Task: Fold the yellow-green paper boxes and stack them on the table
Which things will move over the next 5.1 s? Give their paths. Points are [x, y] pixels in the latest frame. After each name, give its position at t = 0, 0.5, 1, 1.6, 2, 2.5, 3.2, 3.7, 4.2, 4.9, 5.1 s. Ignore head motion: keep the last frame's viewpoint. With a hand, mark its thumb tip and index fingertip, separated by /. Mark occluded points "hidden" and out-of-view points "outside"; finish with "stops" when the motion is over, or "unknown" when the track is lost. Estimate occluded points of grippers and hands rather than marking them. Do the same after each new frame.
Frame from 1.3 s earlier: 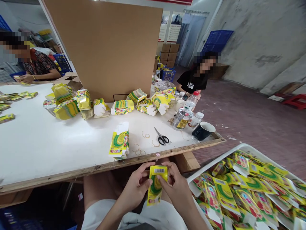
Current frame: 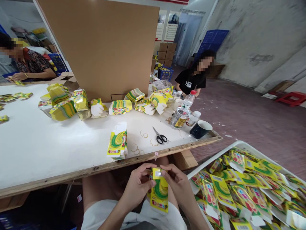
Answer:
yellow-green paper box: [160, 190] [207, 195] [207, 195] [207, 195] [207, 195] [207, 195] [207, 195] [207, 195] [207, 195] hidden hidden
yellow-green paper box: [117, 142] [117, 142] [114, 145] [136, 153] [138, 172] [148, 174] [151, 179] [151, 182] [152, 181] hidden hidden
left hand: [159, 181]/[157, 167] [117, 151]/[108, 141] [108, 151]/[106, 153] [124, 165]/[123, 170] [134, 171]/[143, 165] [143, 170]/[138, 152] [150, 175]/[149, 159] [150, 176]/[150, 158] [152, 176]/[151, 159] [124, 158]/[118, 149] [108, 146]/[101, 141]
right hand: [162, 170]/[160, 169] [210, 183]/[209, 180] [148, 165]/[146, 165] [140, 160]/[140, 159] [144, 173]/[143, 170] [153, 174]/[155, 159] [161, 164]/[156, 159] [153, 171]/[152, 161] [154, 171]/[154, 159] unknown

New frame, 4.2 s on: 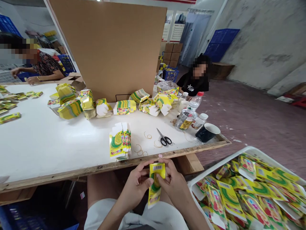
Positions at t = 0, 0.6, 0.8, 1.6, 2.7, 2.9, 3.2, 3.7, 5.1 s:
yellow-green paper box: [117, 142] [117, 142] [117, 142] [141, 175] [154, 187] [152, 181] [152, 184] [154, 185] [202, 189]
left hand: [157, 179]/[155, 161] [128, 159]/[122, 149] [112, 146]/[105, 141] [136, 170]/[145, 164] [151, 188]/[147, 161] [150, 181]/[149, 163] [151, 182]/[150, 163] [153, 182]/[152, 164] [117, 145]/[112, 140]

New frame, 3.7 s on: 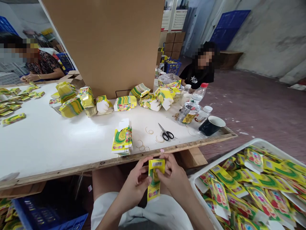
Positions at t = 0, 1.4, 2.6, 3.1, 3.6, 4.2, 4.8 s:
yellow-green paper box: [155, 179] [205, 183] hidden hidden hidden hidden hidden
yellow-green paper box: [121, 139] [121, 138] [149, 175] [149, 170] [152, 174] [154, 186] [155, 182]
left hand: [154, 176]/[153, 159] [118, 141]/[113, 137] [145, 170]/[152, 163] [147, 164]/[149, 154] [147, 171]/[146, 154] [151, 177]/[150, 171] [153, 177]/[154, 159]
right hand: [159, 169]/[159, 159] [190, 174]/[187, 170] [155, 168]/[162, 153] [152, 167]/[151, 163] [160, 169]/[159, 157] [159, 168]/[157, 174] [157, 169]/[154, 159]

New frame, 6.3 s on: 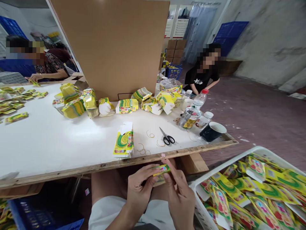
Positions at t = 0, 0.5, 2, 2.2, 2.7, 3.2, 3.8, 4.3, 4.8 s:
yellow-green paper box: [161, 174] [222, 187] hidden hidden hidden hidden hidden hidden hidden
yellow-green paper box: [123, 142] [122, 141] [155, 176] [157, 187] [157, 181] [156, 183] [192, 187] hidden hidden
yellow-green paper box: hidden hidden [122, 142] [122, 142] [122, 142] [122, 142] [122, 142] [121, 140] [152, 186]
left hand: [159, 178]/[164, 171] [118, 146]/[115, 143] [152, 174]/[146, 154] [155, 182]/[154, 167] [155, 177]/[154, 163] [156, 178]/[155, 160] [147, 169]/[147, 155] [115, 148]/[115, 147] [152, 180]/[159, 174]
right hand: [164, 173]/[163, 159] [208, 177]/[211, 170] [163, 171]/[165, 159] [165, 173]/[161, 166] [170, 167]/[164, 161] [157, 174]/[157, 161] [192, 175]/[189, 170] [179, 171]/[177, 163] [158, 174]/[159, 162]

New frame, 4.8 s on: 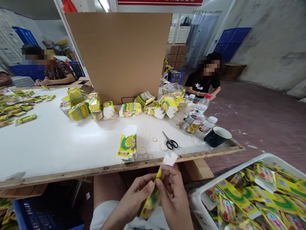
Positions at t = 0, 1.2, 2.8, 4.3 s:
yellow-green paper box: [155, 190] [159, 196] hidden hidden
yellow-green paper box: [126, 145] [126, 145] [126, 145] [157, 188]
left hand: [155, 184]/[162, 179] [157, 190]/[153, 163] [119, 149]/[114, 143] [154, 187]/[152, 166]
right hand: [161, 179]/[162, 166] [167, 177]/[164, 183] unknown

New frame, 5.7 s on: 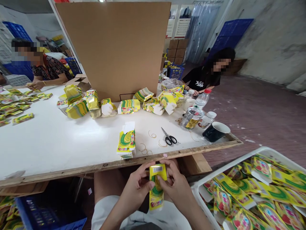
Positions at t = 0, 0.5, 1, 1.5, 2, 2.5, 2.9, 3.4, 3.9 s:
yellow-green paper box: [157, 186] [159, 188] [230, 193] hidden hidden hidden hidden hidden hidden
yellow-green paper box: [126, 140] [126, 140] [124, 142] [151, 162] [158, 165] [157, 185] [152, 181] [158, 191] [158, 188]
left hand: [157, 182]/[157, 163] [160, 183]/[158, 167] [120, 145]/[114, 138] [136, 166]/[137, 167] [149, 177]/[151, 181] [156, 184]/[164, 179] [150, 170]/[155, 169] [155, 186]/[152, 168] [157, 181]/[156, 165]
right hand: [159, 174]/[159, 163] [163, 171]/[161, 167] [218, 179]/[220, 175] [161, 177]/[160, 164] [158, 174]/[161, 160] [160, 177]/[162, 168] [158, 174]/[155, 171] [166, 173]/[162, 170] [169, 173]/[162, 168]

